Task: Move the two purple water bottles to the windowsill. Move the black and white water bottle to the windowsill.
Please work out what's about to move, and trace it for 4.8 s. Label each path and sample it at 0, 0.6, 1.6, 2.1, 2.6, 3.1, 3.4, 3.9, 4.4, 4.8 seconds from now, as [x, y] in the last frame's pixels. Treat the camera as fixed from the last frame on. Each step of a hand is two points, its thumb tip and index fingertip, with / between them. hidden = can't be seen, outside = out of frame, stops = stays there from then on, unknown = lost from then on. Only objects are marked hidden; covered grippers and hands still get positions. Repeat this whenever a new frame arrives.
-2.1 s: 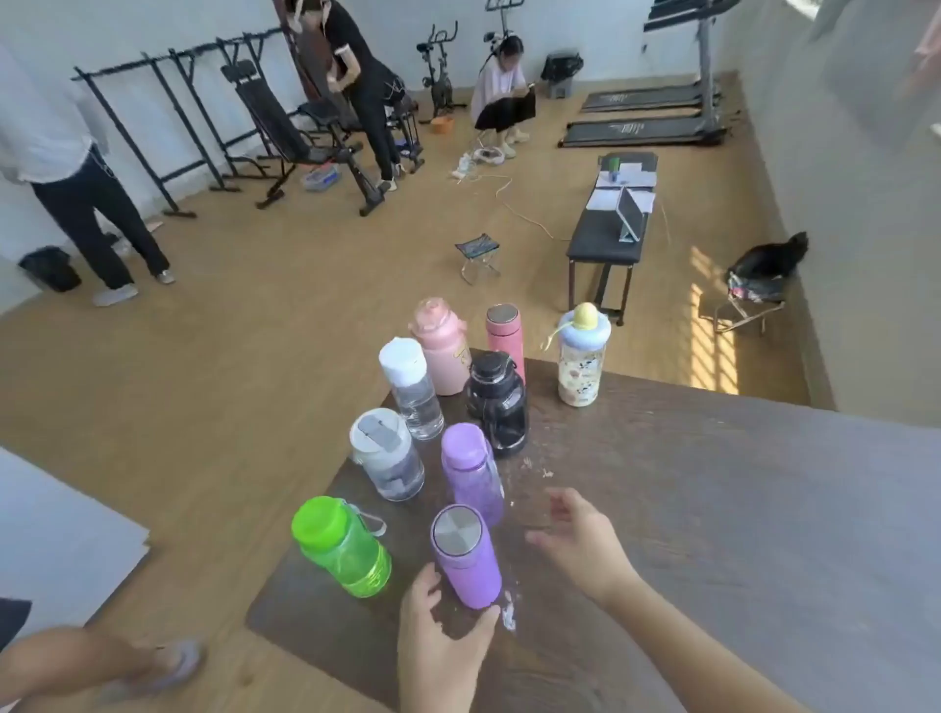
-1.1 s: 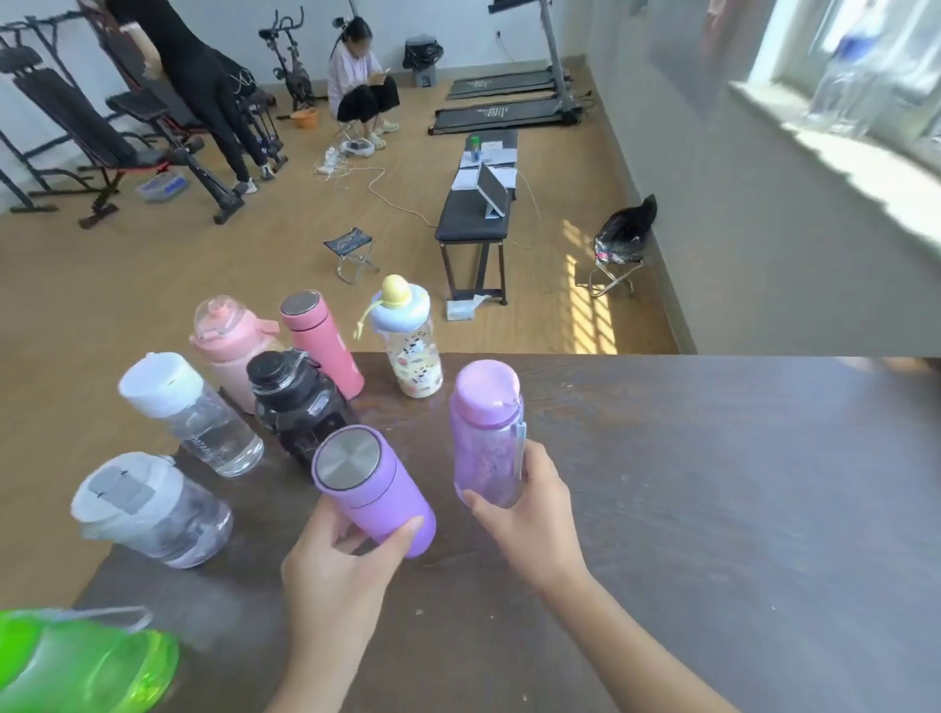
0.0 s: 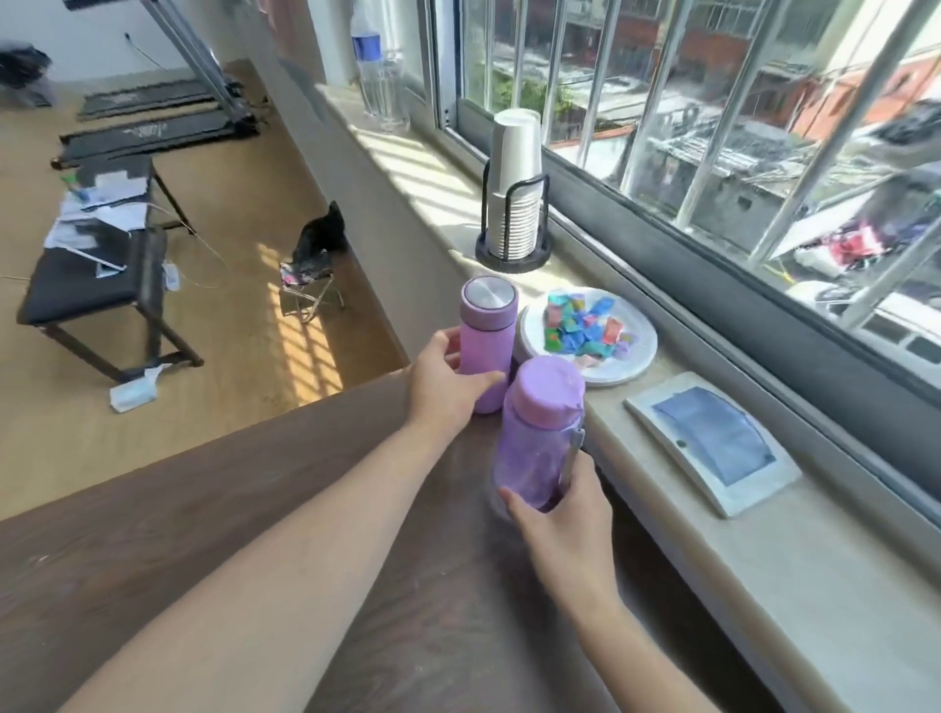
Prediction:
black jug bottle: outside outside outside outside outside outside [387, 525] [621, 546] [610, 528] [621, 548]
patterned white bottle with blue and yellow lid: outside outside outside outside outside [248, 568] [553, 626] outside outside outside
left hand: [505, 376]/[468, 339] [476, 412]/[429, 366] outside outside outside outside [355, 620]/[340, 606] [599, 630]/[607, 624] [586, 617]/[581, 586] [453, 674]/[442, 630]
right hand: [508, 496]/[539, 459] [511, 557]/[553, 514] outside outside outside [155, 686]/[219, 604] outside/[540, 682] outside outside outside

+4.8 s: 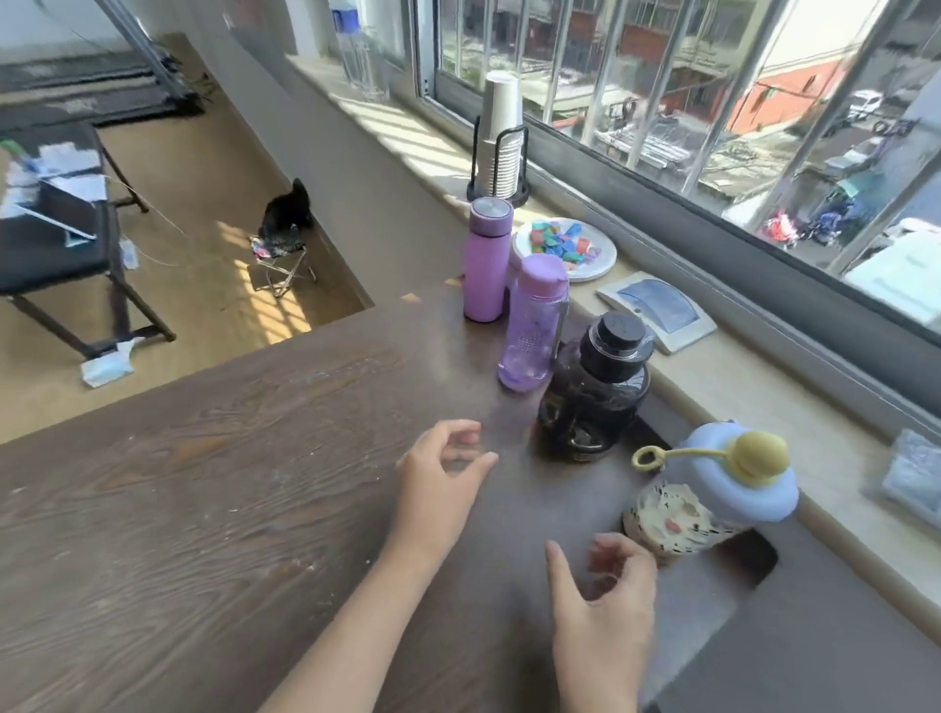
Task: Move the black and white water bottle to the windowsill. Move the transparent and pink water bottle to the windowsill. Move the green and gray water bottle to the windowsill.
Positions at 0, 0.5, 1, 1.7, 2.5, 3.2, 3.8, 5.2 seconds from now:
clear bottle with white cap: outside outside outside outside [163, 332] [381, 266] [380, 278] [380, 278]
slim pink thermos: outside outside outside outside [281, 352] [418, 347] stops
left hand: [489, 460]/[480, 429] outside outside outside [234, 361]/[189, 367] [409, 305]/[390, 313] [360, 356]/[330, 335] unknown
right hand: [546, 548]/[592, 540] [111, 519]/[166, 444] outside outside [271, 413]/[295, 372] [407, 391]/[435, 354] [410, 424]/[424, 409] outside

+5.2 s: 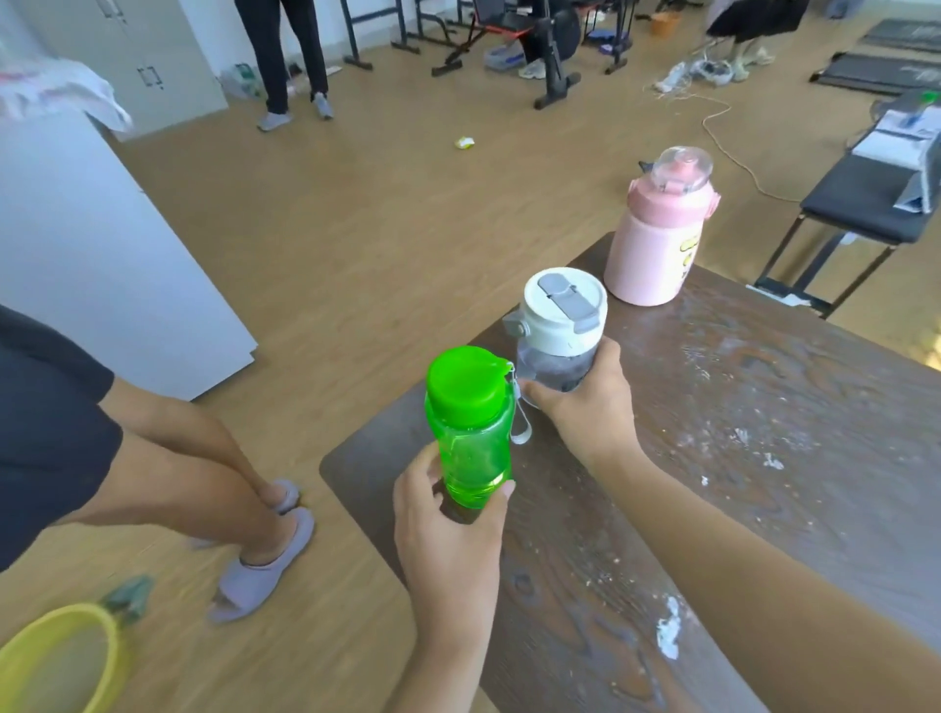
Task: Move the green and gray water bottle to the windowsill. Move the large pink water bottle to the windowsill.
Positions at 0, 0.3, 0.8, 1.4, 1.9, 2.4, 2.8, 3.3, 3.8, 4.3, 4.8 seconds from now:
green bottle: [472, 426] [486, 419] outside hidden hidden hidden hidden hidden hidden hidden hidden
wide clear bottle with gray and white lid: [560, 331] [596, 352] outside hidden hidden hidden hidden hidden hidden hidden hidden
large pale pink bottle: [660, 228] [660, 228] [660, 228] [660, 228] [660, 228] [660, 228] [660, 228] [660, 228] [655, 235] [758, 258] outside
left hand: [507, 486]/[452, 442] [526, 476]/[477, 436] outside unknown
right hand: [517, 385]/[576, 341] [559, 396]/[618, 358] outside unknown

